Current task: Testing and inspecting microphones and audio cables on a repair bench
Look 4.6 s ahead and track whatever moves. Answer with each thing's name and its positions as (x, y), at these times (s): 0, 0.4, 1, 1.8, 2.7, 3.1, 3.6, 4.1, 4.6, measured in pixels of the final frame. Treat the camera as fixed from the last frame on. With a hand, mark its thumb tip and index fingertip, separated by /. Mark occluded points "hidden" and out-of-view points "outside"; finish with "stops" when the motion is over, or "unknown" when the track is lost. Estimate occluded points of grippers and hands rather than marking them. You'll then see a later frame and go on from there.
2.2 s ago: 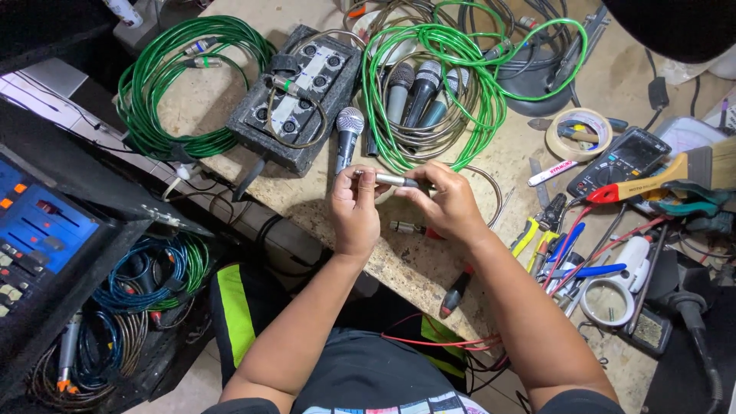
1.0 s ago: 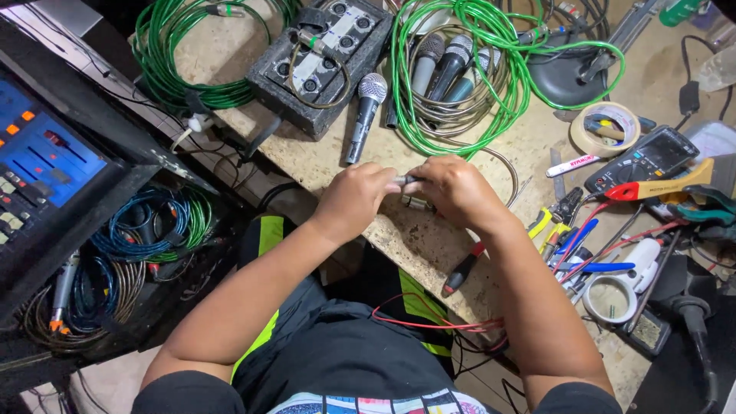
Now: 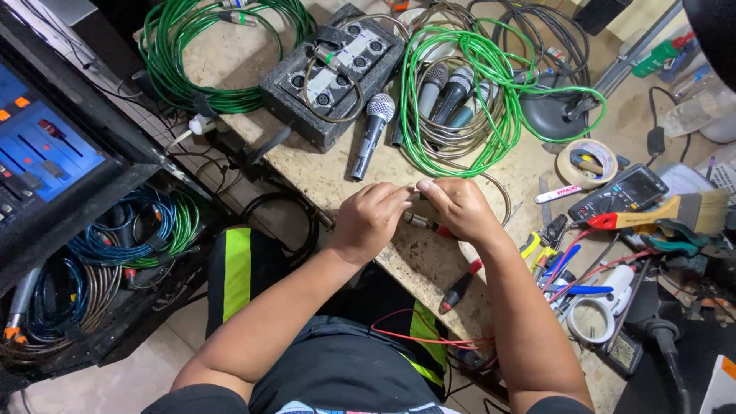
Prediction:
silver jack plug on green cable: (412, 190) (414, 194) (414, 197) (419, 192) (435, 174) (458, 173) (409, 173) (390, 187) (390, 187)
XLR connector with red boot on brown cable: (423, 223) (423, 223) (423, 223) (423, 223) (423, 223) (423, 223) (435, 226) (445, 222) (445, 220)
left hand: (406, 200)/(410, 190) (409, 202)/(409, 191) (405, 198)/(412, 190) (423, 196)/(430, 195) (431, 185)/(435, 181) (457, 178)/(459, 168) (419, 184)/(417, 152) (433, 226)/(438, 214) (430, 224)/(435, 214)
right hand: (421, 187)/(430, 204) (424, 191)/(430, 202) (421, 199)/(432, 212) (433, 177)/(449, 184) (440, 168)/(438, 162) (472, 208)/(476, 200) (439, 233)/(442, 221) (443, 229)/(441, 216) (446, 225)/(443, 213)

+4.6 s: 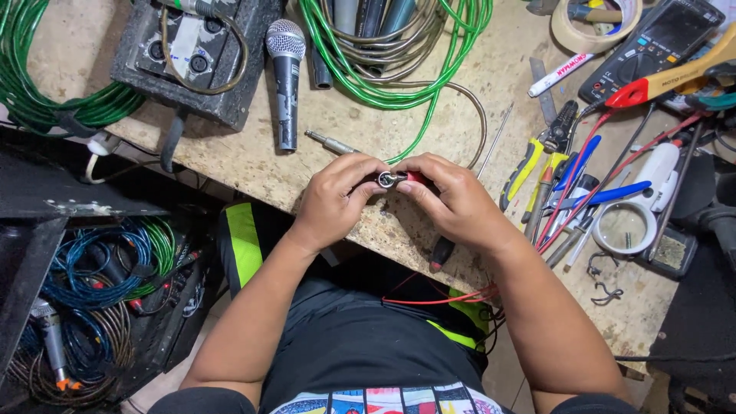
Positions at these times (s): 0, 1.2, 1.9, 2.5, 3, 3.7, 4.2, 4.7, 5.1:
XLR connector with red boot on brown cable: (392, 178) (378, 183) (377, 184) (377, 186) (379, 185) (383, 178) (386, 197) (354, 190) (367, 197)
left hand: (383, 183)/(386, 167) (375, 182)/(373, 172) (371, 179)/(369, 175) (367, 179)/(368, 179) (368, 180)/(370, 179) (381, 184)/(381, 166) (397, 189)/(399, 166) (369, 181)/(367, 164) (365, 179)/(370, 170)
right hand: (399, 182)/(393, 166) (392, 194)/(386, 175) (387, 196)/(383, 177) (389, 196)/(385, 177) (392, 196)/(388, 178) (403, 188)/(404, 167) (425, 179)/(432, 155) (401, 190)/(398, 166) (404, 197)/(399, 176)

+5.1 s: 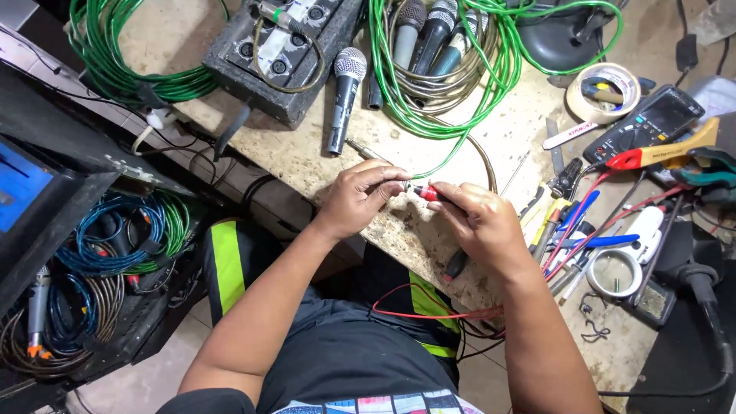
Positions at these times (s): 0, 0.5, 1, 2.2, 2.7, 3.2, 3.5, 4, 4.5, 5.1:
left hand: (404, 181)/(408, 175) (412, 199)/(411, 187) (408, 193)/(406, 182) (434, 205)/(422, 183) (427, 195)/(424, 175) (398, 176)/(400, 168) (403, 180)/(406, 173) (398, 177)/(404, 172) stops

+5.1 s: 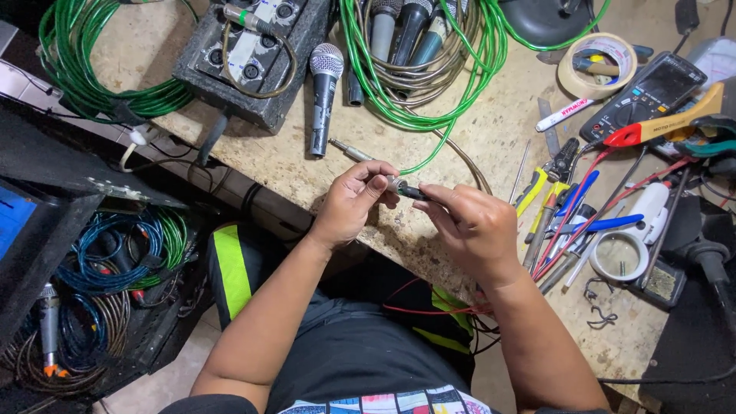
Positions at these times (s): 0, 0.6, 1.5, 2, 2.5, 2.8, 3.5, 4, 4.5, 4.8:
XLR connector with red boot on brown cable: (400, 187) (402, 188) (408, 186) (405, 188) (406, 191) (396, 176) (399, 177) (423, 193) (404, 176) (403, 178)
left hand: (383, 175)/(393, 171) (387, 176)/(398, 177) (395, 181)/(402, 179) (393, 181)/(398, 176) (397, 185)/(402, 181) (397, 175)/(396, 160) (403, 180)/(400, 167) (433, 196)/(428, 176) (404, 177)/(403, 157) (393, 166)/(407, 163)
right hand: (423, 201)/(421, 189) (424, 201)/(423, 189) (425, 189)/(426, 177) (418, 194)/(420, 184) (422, 192)/(421, 183) (415, 187)/(417, 176) (418, 187)/(416, 175) (420, 200)/(418, 179) (414, 192)/(413, 179) (414, 194)/(413, 184)

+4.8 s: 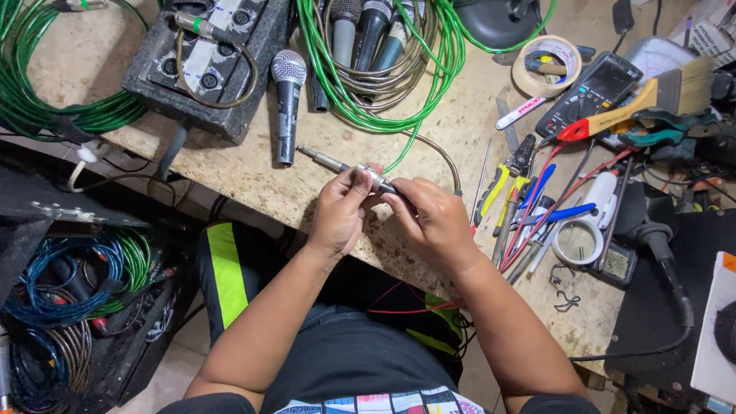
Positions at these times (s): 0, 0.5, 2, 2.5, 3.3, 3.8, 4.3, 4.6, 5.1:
XLR connector with red boot on brown cable: (377, 182) (373, 182) (379, 179) (379, 183) (381, 191) (377, 190) (374, 180) (370, 178) (362, 175)
left hand: (367, 170)/(380, 166) (355, 167)/(372, 162) (372, 177)/(375, 163) (377, 184)/(376, 170) (377, 191)/(370, 180) (378, 189)/(373, 173) (372, 180)/(372, 164) (372, 177)/(371, 163) (357, 169)/(361, 157)

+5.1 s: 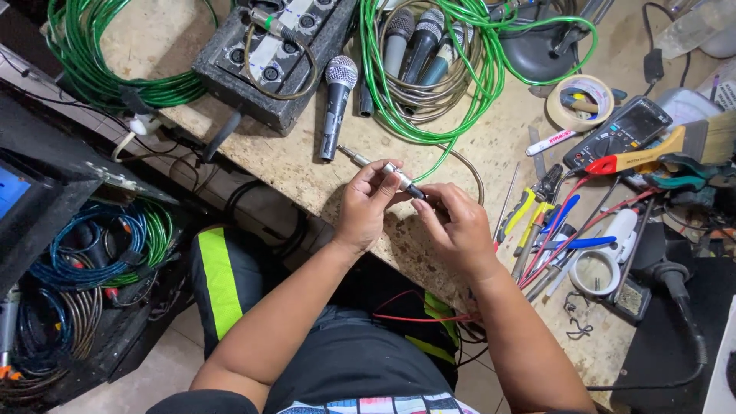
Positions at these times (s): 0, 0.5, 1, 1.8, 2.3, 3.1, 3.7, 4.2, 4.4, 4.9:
XLR connector with red boot on brown cable: (401, 179) (398, 184) (428, 178) (506, 144) (505, 144) (501, 142) (494, 137) (491, 145) (490, 148) (486, 157)
left hand: (396, 173)/(400, 163) (382, 157)/(402, 165) (414, 178)/(421, 162) (494, 140)/(505, 127) (494, 146)/(503, 131) (491, 146)/(501, 133) (482, 138)/(500, 123) (483, 141)/(498, 131) (485, 142)/(497, 134) (485, 151)/(496, 144)
right hand: (416, 199)/(419, 188) (410, 200)/(412, 197) (453, 183)/(450, 176) (515, 154)/(520, 149) (515, 154)/(518, 149) (507, 155)/(512, 147) (595, 188)/(604, 183) (605, 219)/(611, 211) (624, 229)/(633, 222) (510, 246)/(522, 228)

